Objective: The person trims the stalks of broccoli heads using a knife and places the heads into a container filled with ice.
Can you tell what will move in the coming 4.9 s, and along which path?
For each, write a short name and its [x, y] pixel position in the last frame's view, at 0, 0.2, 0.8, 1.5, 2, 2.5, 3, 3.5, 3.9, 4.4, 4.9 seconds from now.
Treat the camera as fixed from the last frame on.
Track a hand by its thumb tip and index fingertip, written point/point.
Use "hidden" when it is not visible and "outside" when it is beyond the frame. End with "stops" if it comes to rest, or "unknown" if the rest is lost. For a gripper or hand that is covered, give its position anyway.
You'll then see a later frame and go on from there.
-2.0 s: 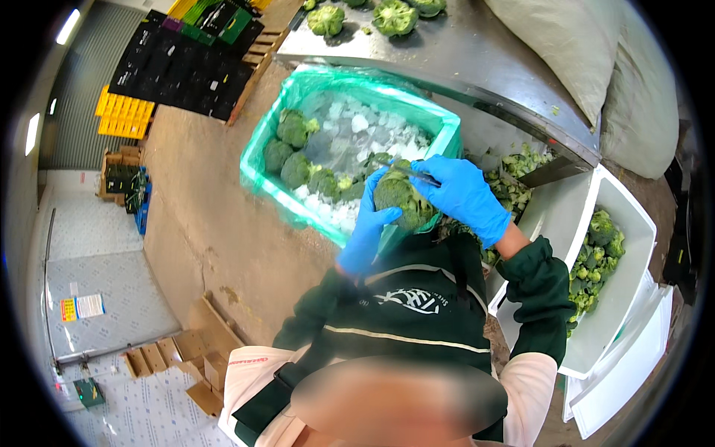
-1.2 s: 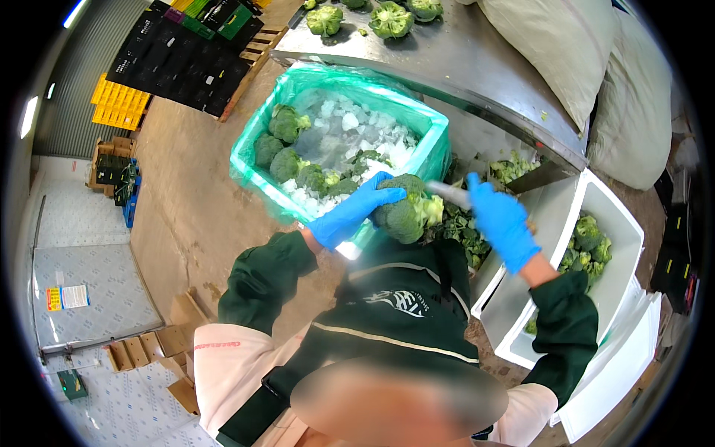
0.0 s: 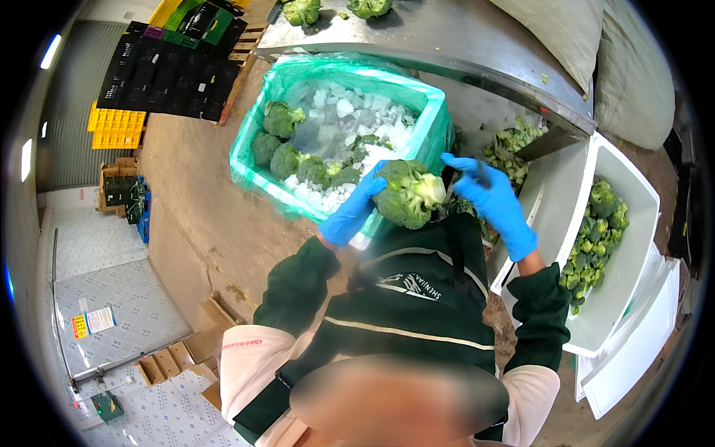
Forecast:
knife with wooden handle: [450, 184] [460, 167] [506, 176] [499, 221] [477, 202] [395, 159] [453, 191] [506, 224] [551, 263] [599, 290] [588, 257]
broccoli head: [408, 193] [410, 206] [388, 121] outside stops
broccoli head: [281, 118] [281, 118] [281, 118] [281, 118] [286, 121] [362, 140] [432, 192] [478, 184] [570, 243] [582, 282] [566, 258]
left hand: [388, 183]/[400, 168] [394, 203]/[411, 174] [330, 133]/[375, 112] outside [298, 129]/[268, 114] [356, 149]/[349, 128] [431, 208]/[418, 164] [467, 212]/[473, 147] [546, 254]/[586, 213] [571, 291]/[596, 248] [561, 265]/[587, 232]
right hand: [453, 187]/[450, 165] [441, 190]/[440, 196] [489, 184]/[481, 182] [483, 225]/[477, 222] [463, 195]/[459, 192] [417, 165]/[397, 131] [496, 222]/[503, 207] [514, 240]/[527, 218] [558, 288]/[570, 269] [591, 282]/[608, 274] [578, 255]/[589, 247]

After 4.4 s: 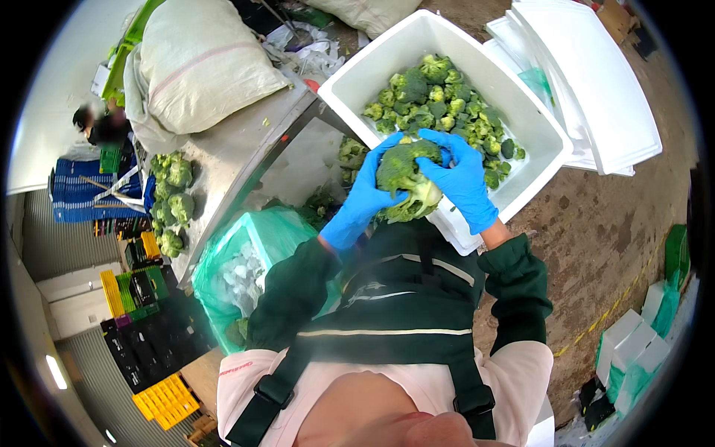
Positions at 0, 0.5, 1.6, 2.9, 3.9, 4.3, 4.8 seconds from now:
knife with wooden handle: [440, 150] [414, 147] [426, 173] [358, 192] [332, 220] [367, 208] [353, 211]
broccoli head: [410, 177] [392, 181] [384, 156] [308, 184] [296, 205] [251, 189] [302, 201]
left hand: [410, 196]/[396, 140] [388, 193]/[381, 144] [388, 171]/[353, 137] [314, 193]/[270, 186] [291, 209]/[274, 175] [235, 205]/[257, 179] [311, 238]/[279, 195]
right hand: [422, 160]/[424, 132] [402, 162]/[406, 141] [448, 182]/[437, 160] [380, 202]/[366, 184] [336, 240]/[338, 257] [338, 207]/[337, 213] [325, 178]/[329, 181]

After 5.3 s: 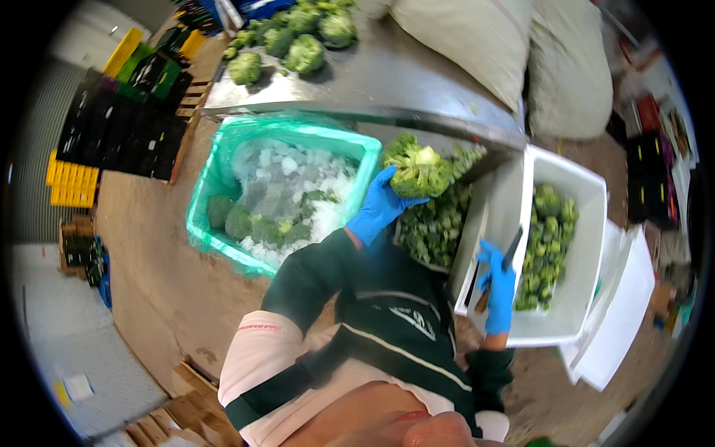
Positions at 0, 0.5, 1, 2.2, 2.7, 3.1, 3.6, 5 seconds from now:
knife with wooden handle: [509, 254] [488, 275] [432, 269] [398, 228] [453, 226] [446, 250] [465, 259] [473, 222]
broccoli head: [417, 169] [308, 53] hidden hidden hidden hidden hidden [308, 18]
broccoli head: [239, 222] [253, 227] [267, 231] [334, 232] [415, 247] [426, 223] [457, 233] [432, 230]
left hand: [391, 165]/[410, 159] [308, 47]/[308, 36] [277, 249]/[291, 225] [341, 225]/[348, 202] [403, 254]/[396, 210] [403, 238]/[413, 184] [420, 243]/[457, 196] [434, 194]/[428, 200]
right hand: [497, 252]/[487, 244] [471, 273]/[462, 266] [426, 259]/[416, 254] [393, 228]/[391, 196] [458, 238]/[465, 216] [461, 262]/[461, 238] [461, 273]/[451, 289] [498, 218]/[500, 200]

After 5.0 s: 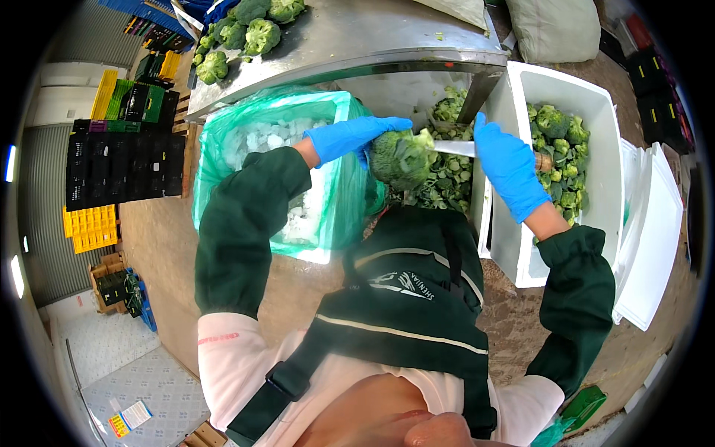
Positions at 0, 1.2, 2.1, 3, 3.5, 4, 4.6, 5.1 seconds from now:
knife with wooden handle: [463, 149] [479, 127] [493, 206] [515, 203] [463, 177] [402, 152] [455, 173] [470, 197]
broccoli head: [401, 158] [417, 193] [451, 166] [479, 163] [396, 168] [361, 178] [322, 134] [211, 35]
left hand: [406, 126]/[409, 137] [418, 163]/[431, 159] [439, 201]/[426, 143] [467, 191]/[457, 133] [400, 196]/[365, 157] [361, 212]/[333, 163] [289, 141]/[316, 117] [212, 35]/[211, 26]
right hand: [489, 139]/[486, 118] [448, 134]/[442, 133] [504, 221]/[502, 201] [527, 220]/[525, 214] [479, 204]/[480, 202] [380, 171]/[378, 143] [445, 183]/[449, 174] [462, 205]/[461, 202]

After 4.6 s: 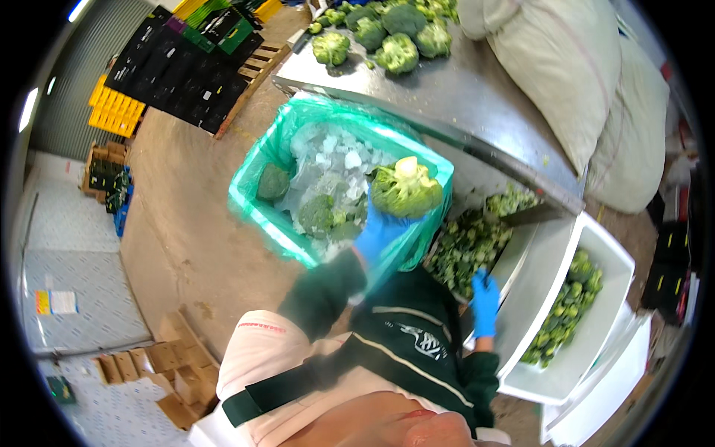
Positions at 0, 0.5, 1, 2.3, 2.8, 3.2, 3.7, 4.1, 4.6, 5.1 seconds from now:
knife with wooden handle: [487, 273] [487, 296] [472, 311] [452, 285] [465, 295] [472, 297] [492, 293] [475, 277] [457, 294] [446, 300]
broccoli head: [406, 188] [349, 20] hidden hidden hidden hidden hidden hidden hidden hidden
broccoli head: [273, 182] [273, 182] hidden [436, 281] [422, 270] [433, 276] [426, 277] [446, 268] [440, 269] [442, 274]
left hand: [373, 176]/[408, 169] [353, 23]/[352, 11] [277, 198]/[282, 167] [418, 284]/[432, 251] [419, 260]/[433, 237] [439, 262]/[450, 248] [437, 255]/[444, 258] [424, 257]/[443, 251] [418, 251]/[430, 245] [418, 281]/[440, 236]
right hand: [476, 277]/[481, 270] [478, 301]/[477, 296] [461, 312]/[456, 313] [463, 291]/[472, 257] [478, 304]/[485, 277] [492, 301]/[499, 279] [481, 288]/[485, 287] [460, 274]/[451, 284] [468, 309]/[469, 309] [455, 314]/[456, 312]

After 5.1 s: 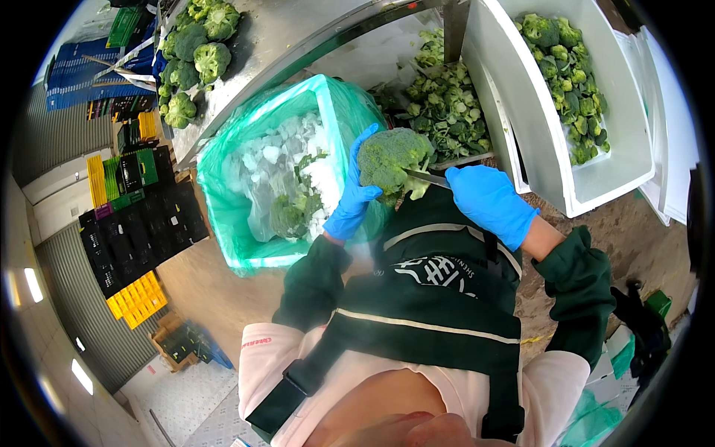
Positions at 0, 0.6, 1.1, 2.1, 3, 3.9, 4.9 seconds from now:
knife with wooden handle: [436, 180] [447, 175] [411, 132] [441, 146] [434, 152] [427, 110] [528, 169]
broccoli head: [395, 163] [402, 164] [369, 164] [394, 152] [401, 176] [396, 150] [482, 140]
left hand: [382, 191]/[374, 133] [404, 194]/[373, 138] [386, 202]/[333, 146] [376, 176]/[366, 125] [383, 170]/[392, 140] [349, 139]/[382, 132] [458, 181]/[465, 86]
right hand: [458, 185]/[458, 182] [463, 175]/[465, 172] [387, 170]/[391, 124] [469, 151]/[456, 118] [429, 164]/[439, 150] [413, 137]/[413, 126] [543, 183]/[535, 168]

